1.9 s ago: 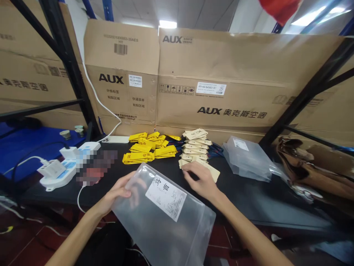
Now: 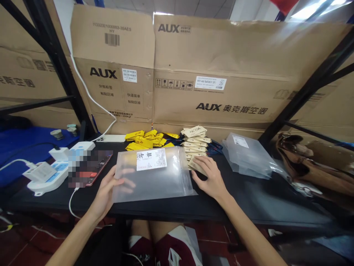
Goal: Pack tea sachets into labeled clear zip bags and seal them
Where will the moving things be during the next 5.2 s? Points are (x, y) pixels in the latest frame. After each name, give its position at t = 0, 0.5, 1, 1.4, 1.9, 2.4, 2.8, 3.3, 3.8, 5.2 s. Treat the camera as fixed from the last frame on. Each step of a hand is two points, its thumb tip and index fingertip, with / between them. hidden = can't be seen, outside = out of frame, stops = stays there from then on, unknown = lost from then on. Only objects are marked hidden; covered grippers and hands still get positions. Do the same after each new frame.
clear zip bag with white label: (154, 174) (113, 150) (143, 176) (148, 175) (185, 198) (165, 182) (122, 148) (141, 160) (138, 160) (167, 190)
yellow tea sachet: (130, 159) (130, 159) (159, 163) (197, 168) (138, 189) (118, 173) (97, 181) (103, 180) (103, 180) (120, 179)
left hand: (127, 178)/(128, 166) (99, 172)/(94, 178) (111, 174)/(117, 170) (116, 174)/(122, 167) (140, 183)/(144, 170) (127, 172)/(131, 169) (92, 167)/(99, 160) (104, 170)/(110, 167) (109, 169)/(115, 166) (133, 180)/(133, 173)
right hand: (194, 170)/(192, 161) (148, 183)/(140, 176) (165, 161)/(167, 147) (212, 177)/(217, 152) (152, 188)/(150, 179) (157, 165)/(158, 158) (130, 164)/(127, 164) (140, 183)/(133, 177) (157, 192)/(146, 191) unknown

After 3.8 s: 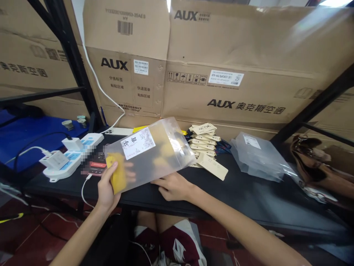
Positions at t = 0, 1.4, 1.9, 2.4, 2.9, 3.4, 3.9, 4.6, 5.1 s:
clear zip bag with white label: (148, 155) (177, 187) (138, 146) (151, 155) (152, 158) (160, 164) (169, 175) (138, 146) (148, 155)
yellow tea sachet: (116, 172) (134, 172) (108, 166) (115, 167) (117, 169) (123, 172) (128, 172) hidden hidden
yellow tea sachet: hidden hidden (123, 174) (126, 177) (127, 177) (130, 180) hidden hidden hidden
yellow tea sachet: (173, 148) (173, 148) (173, 148) (169, 149) (206, 143) (194, 153) (139, 179) (122, 172) (126, 174)
yellow tea sachet: hidden hidden hidden hidden hidden hidden hidden (172, 152) (164, 161)
left hand: (121, 162)/(126, 159) (143, 175)/(143, 168) (120, 159)/(121, 158) (128, 161)/(129, 160) (129, 163)/(130, 162) (133, 165)/(135, 166) (140, 171)/(140, 165) (124, 160)/(122, 154) (129, 164)/(128, 158)

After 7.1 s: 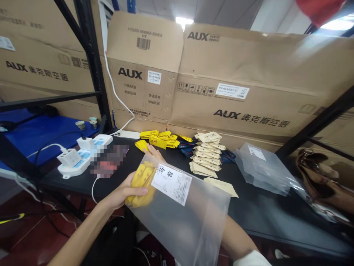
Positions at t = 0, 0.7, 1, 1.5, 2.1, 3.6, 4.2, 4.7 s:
clear zip bag with white label: (180, 211) (170, 185) (167, 178) (169, 174) (168, 175) (164, 173) stops
yellow tea sachet: (143, 146) (168, 158) (178, 163) (199, 172) (141, 181) stops
left hand: (149, 190)/(151, 174) (150, 177)/(146, 169) (146, 175)/(145, 166) (151, 174)/(145, 166) (149, 179)/(144, 164) stops

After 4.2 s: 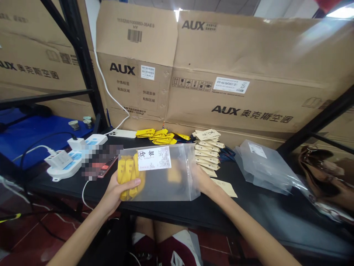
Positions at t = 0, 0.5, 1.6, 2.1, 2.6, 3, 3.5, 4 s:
clear zip bag with white label: (158, 173) (159, 172) (157, 164) (165, 183) (156, 160) (158, 173) (164, 175) (168, 180)
yellow tea sachet: (175, 175) hidden (140, 179) (146, 190) (141, 177) (143, 185) (144, 186) hidden
yellow tea sachet: hidden hidden hidden (164, 140) (169, 154) (177, 173) (210, 167) (150, 187)
left hand: (142, 178)/(137, 166) (142, 178)/(138, 167) (126, 163)/(133, 162) (134, 170)/(135, 168) (125, 162)/(131, 158) (131, 167)/(135, 163) (134, 167)/(137, 165) (136, 169)/(139, 166)

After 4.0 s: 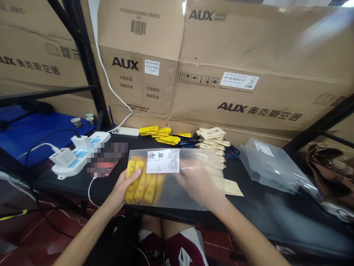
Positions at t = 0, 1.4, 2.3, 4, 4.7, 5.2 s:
clear zip bag with white label: (174, 179) (151, 151) (159, 159) (143, 148) (163, 148) (164, 152)
yellow tea sachet: (157, 186) (150, 162) (156, 171) hidden hidden hidden
yellow tea sachet: (168, 140) hidden (208, 139) (145, 159) (162, 162) hidden
yellow tea sachet: hidden hidden hidden hidden (179, 141) (172, 160)
left hand: (142, 168)/(144, 165) (128, 160)/(132, 154) (135, 163)/(137, 158) (120, 160)/(125, 153) (142, 153)/(142, 148) (144, 156)/(145, 151)

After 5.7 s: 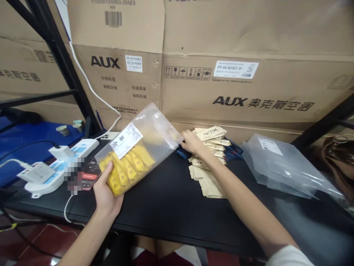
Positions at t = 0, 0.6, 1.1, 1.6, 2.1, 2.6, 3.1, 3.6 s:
clear zip bag with white label: (141, 148) (135, 147) (136, 147) (149, 156) (153, 158) (127, 145) (131, 147) (145, 152)
yellow tea sachet: (144, 155) (140, 153) (142, 154) (154, 163) hidden hidden hidden hidden
yellow tea sachet: hidden (166, 153) (158, 165) (178, 132) (160, 165) (135, 147) (141, 150) (155, 163)
yellow tea sachet: (138, 134) (138, 134) (138, 134) (138, 134) (138, 134) (151, 127) (167, 119) (173, 126)
left hand: (114, 160)/(118, 153) (108, 161)/(112, 153) (110, 160)/(112, 152) (121, 160)/(125, 156) (125, 162)/(128, 157) (101, 162)/(104, 154) (105, 161)/(108, 154) (113, 162)/(116, 154)

